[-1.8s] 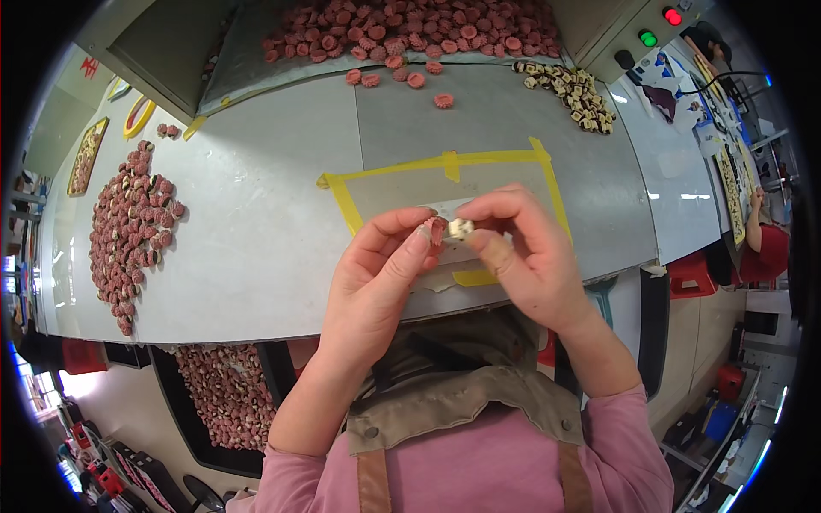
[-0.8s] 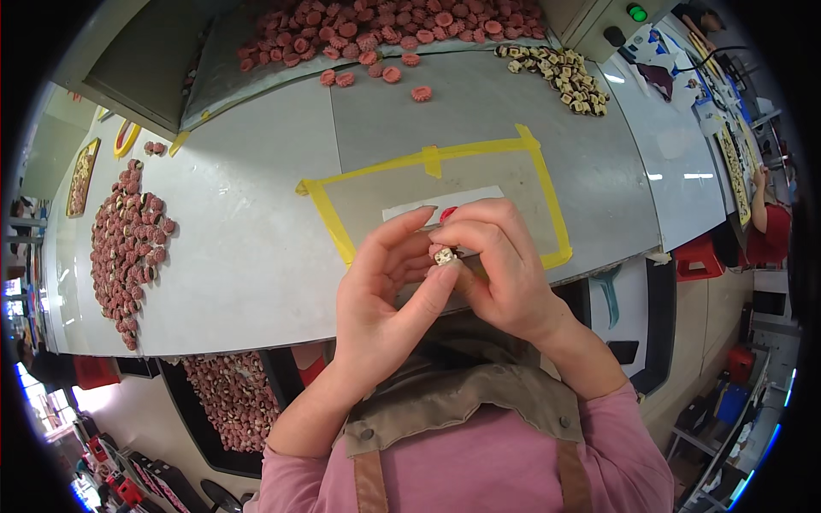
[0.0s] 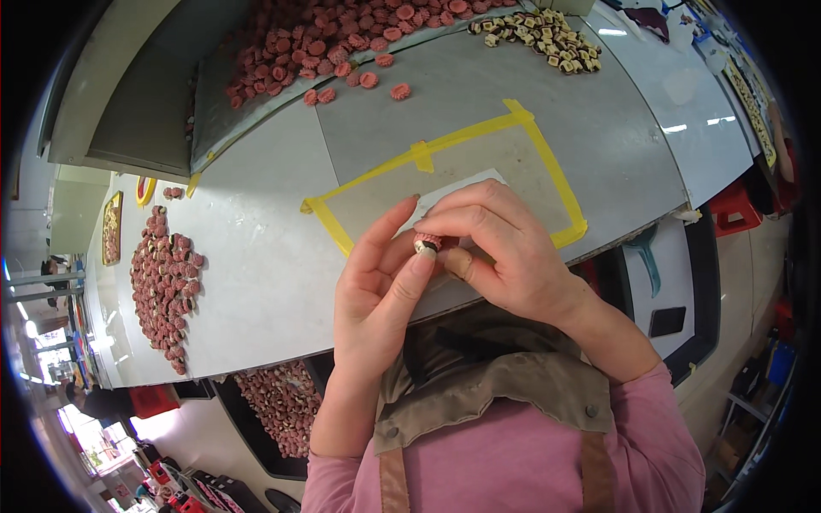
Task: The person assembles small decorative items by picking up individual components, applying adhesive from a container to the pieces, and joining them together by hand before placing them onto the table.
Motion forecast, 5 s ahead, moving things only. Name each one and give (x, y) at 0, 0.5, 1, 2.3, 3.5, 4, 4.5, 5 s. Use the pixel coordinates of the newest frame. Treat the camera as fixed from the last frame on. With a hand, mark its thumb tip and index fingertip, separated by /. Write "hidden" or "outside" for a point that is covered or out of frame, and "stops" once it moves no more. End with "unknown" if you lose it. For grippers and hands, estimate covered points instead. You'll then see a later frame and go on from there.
pink fluted miniature cup: (400, 91) (400, 91) (400, 91) (417, 108) (432, 217) (447, 215) (457, 221) (482, 241)
cream and brown miniature topper: hidden hidden hidden hidden (443, 221) (448, 208) (425, 238) (460, 250)
left hand: (423, 257)/(411, 203) (433, 264)/(410, 208) (433, 270)/(412, 228) (392, 118)/(391, 92) (370, 244)/(380, 201) (382, 239)/(398, 210) (415, 249)/(408, 213) (464, 265)/(422, 199)
right hand: (447, 255)/(433, 228) (450, 257)/(430, 231) (469, 238)/(457, 198) (492, 59)/(482, 45) (463, 226)/(444, 208) (464, 219)/(447, 202) (434, 249)/(423, 221) (457, 263)/(449, 234)

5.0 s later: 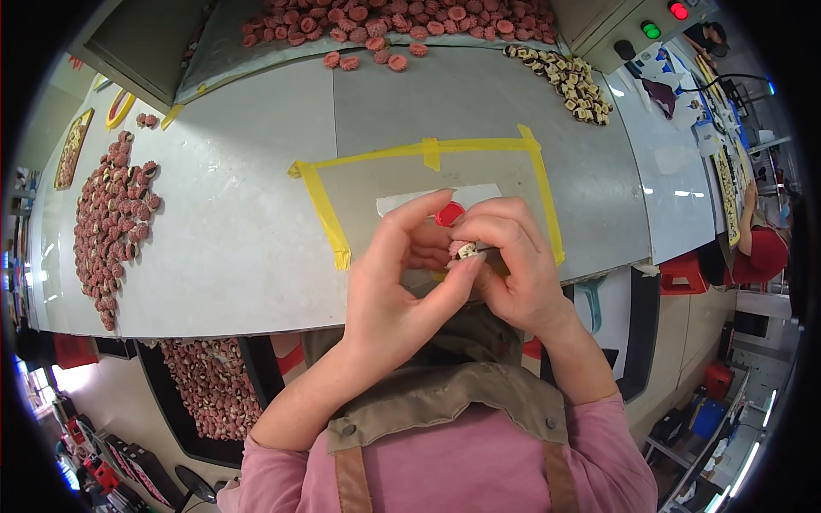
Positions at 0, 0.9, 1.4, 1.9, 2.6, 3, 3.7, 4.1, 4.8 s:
pink fluted miniature cup: hidden (364, 61) (346, 131) (410, 217) (405, 215) (414, 219) (443, 237) (447, 238) hidden
cream and brown miniature topper: hidden hidden (506, 166) (470, 217) (452, 218) (463, 219) (449, 246) (449, 245) hidden
left hand: (466, 267)/(444, 193) (363, 75)/(357, 51) (357, 135)/(364, 111) (401, 222)/(415, 187) (387, 221)/(403, 182) (398, 226)/(409, 195) (424, 252)/(422, 203) (449, 262)/(432, 207) (355, 128)/(358, 93)
right hand: (455, 263)/(461, 234) (501, 61)/(501, 46) (520, 178)/(515, 158) (493, 219)/(486, 200) (470, 227)/(464, 209) (472, 232)/(468, 206) (451, 249)/(453, 214) (446, 253)/(446, 226) (531, 72)/(533, 57)

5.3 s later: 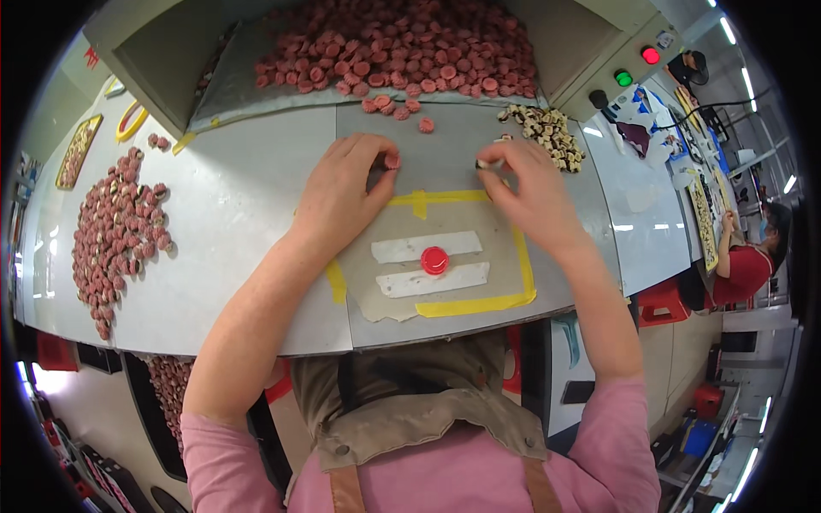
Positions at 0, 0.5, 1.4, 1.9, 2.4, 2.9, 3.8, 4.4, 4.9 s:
pink fluted miniature cup: (390, 160) (378, 187) (381, 256) (382, 256) (396, 264) (415, 283) (424, 293) hidden hidden
cream and brown miniature topper: (482, 163) (490, 219) (430, 261) (427, 266) (399, 270) (416, 290) (433, 299) hidden hidden
pink fluted miniature cup: (426, 124) (426, 124) (426, 124) (426, 124) (426, 124) (426, 124) (426, 124) (426, 124) (382, 173)
left hand: (385, 171)/(389, 153) (389, 200)/(385, 172) (354, 259)/(376, 231) (353, 262)/(371, 231) (375, 270)/(391, 244) (395, 288)/(410, 265) (431, 313)/(415, 248) (252, 210)/(248, 177) (410, 152)/(419, 138)
right hand: (493, 174)/(491, 162) (491, 231)/(487, 210) (445, 272)/(437, 255) (443, 273)/(435, 258) (415, 277)/(411, 257) (418, 296)/(421, 278) (432, 299)/(429, 280) (512, 153)/(508, 137) (499, 244)/(495, 230)

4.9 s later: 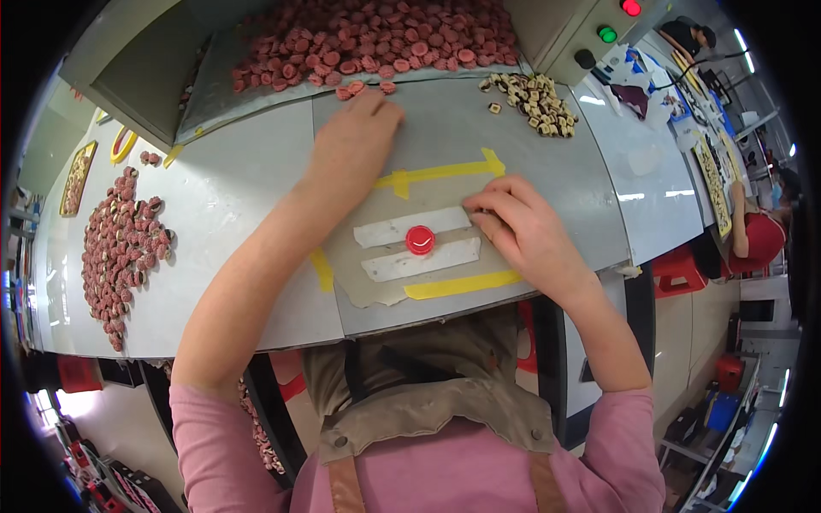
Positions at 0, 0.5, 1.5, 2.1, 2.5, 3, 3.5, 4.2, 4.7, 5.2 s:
pink fluted miniature cup: (358, 159) (306, 234) (366, 254) (381, 247) (397, 243) (410, 264) (417, 268) hidden hidden hidden
cream and brown miniature topper: (467, 120) (467, 120) (415, 239) (416, 238) (402, 245) (412, 267) (421, 271) hidden hidden hidden
cream and brown miniature topper: (494, 108) (494, 108) (494, 108) (494, 108) (494, 108) (494, 108) (494, 108) (487, 165) (479, 214) (480, 218)
left hand: (382, 135)/(390, 120) (303, 236)/(308, 219) (337, 261)/(356, 227) (352, 257)/(364, 225) (369, 256)/(382, 228) (385, 275)/(382, 224) (420, 287)/(402, 222) (261, 198)/(261, 161) (364, 122)/(358, 111) (319, 172)/(319, 155)
right hand: (480, 218)/(474, 204) (490, 213)/(484, 192) (427, 246)/(421, 232) (428, 249)/(420, 233) (410, 254)/(403, 233) (410, 280)/(410, 243) (416, 282)/(413, 254) (503, 114)/(499, 101) (493, 236)/(488, 227) (493, 232)/(490, 215)

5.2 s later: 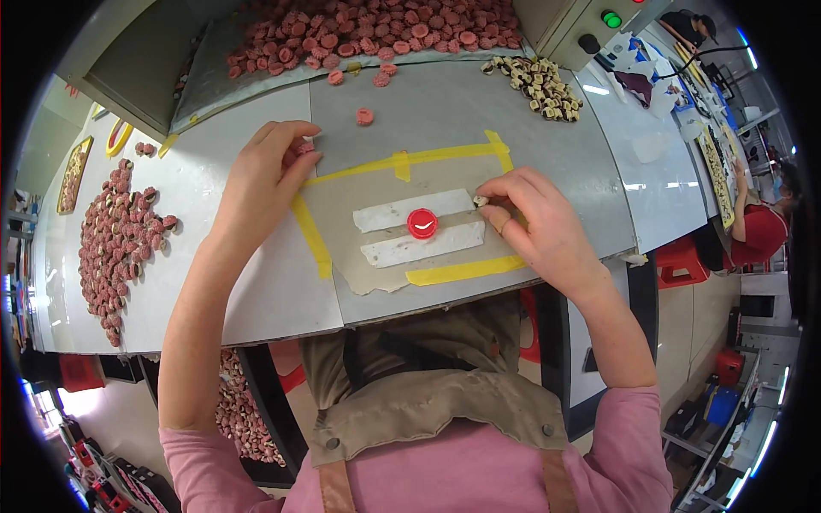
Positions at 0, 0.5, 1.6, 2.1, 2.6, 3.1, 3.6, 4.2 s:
pink fluted miniature cup: (303, 147) (349, 243) (363, 233) (371, 228) (377, 226) (390, 236) (401, 241) (402, 259)
cream and brown miniature topper: (480, 200) (471, 200) (407, 225) (414, 219) (395, 226) (399, 238) (405, 245) (412, 260)
left hand: (311, 153)/(311, 136) (328, 237)/(352, 207) (352, 246)/(362, 211) (357, 233)/(368, 207) (356, 230)/(376, 210) (380, 251)/(383, 219) (386, 254)/(395, 227) (414, 282)/(382, 207)
right hand: (494, 214)/(491, 195) (486, 213)/(479, 193) (425, 236)/(415, 217) (429, 230)/(422, 214) (408, 237)/(395, 213) (401, 250)/(400, 226) (401, 257)/(406, 236) (401, 275)/(402, 242)

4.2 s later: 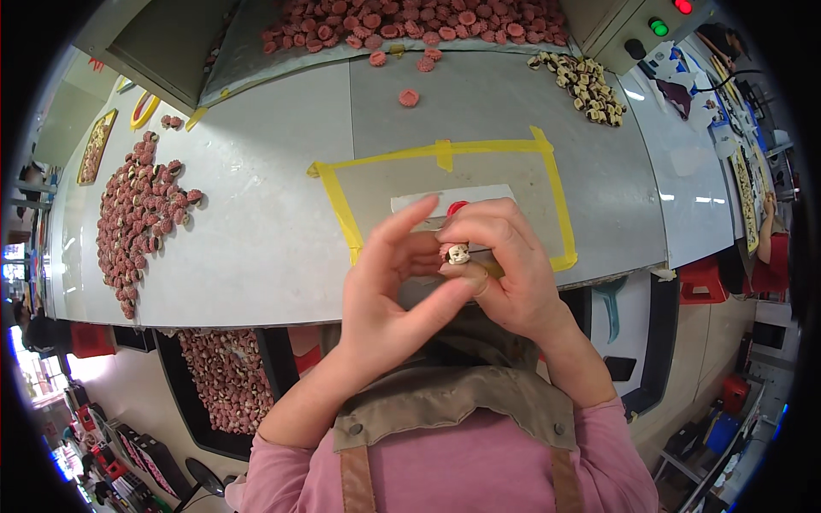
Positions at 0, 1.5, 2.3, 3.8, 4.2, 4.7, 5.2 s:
pink fluted miniature cup: (408, 97) (379, 130) (398, 216) (442, 236) (460, 249) hidden hidden
cream and brown miniature topper: hidden (544, 179) (499, 193) (446, 239) (467, 255) hidden hidden
left hand: (458, 277)/(431, 196) (392, 139)/(391, 116) (364, 217)/(394, 184) (426, 245)/(436, 210) (464, 271)/(438, 192) (352, 238)/(354, 205) (344, 136)/(350, 98)
right hand: (445, 269)/(450, 235) (548, 191)/(548, 174) (510, 202)/(509, 185) (448, 252)/(449, 223) (449, 266)/(456, 232) (502, 199)/(498, 160) (548, 62)/(552, 50)

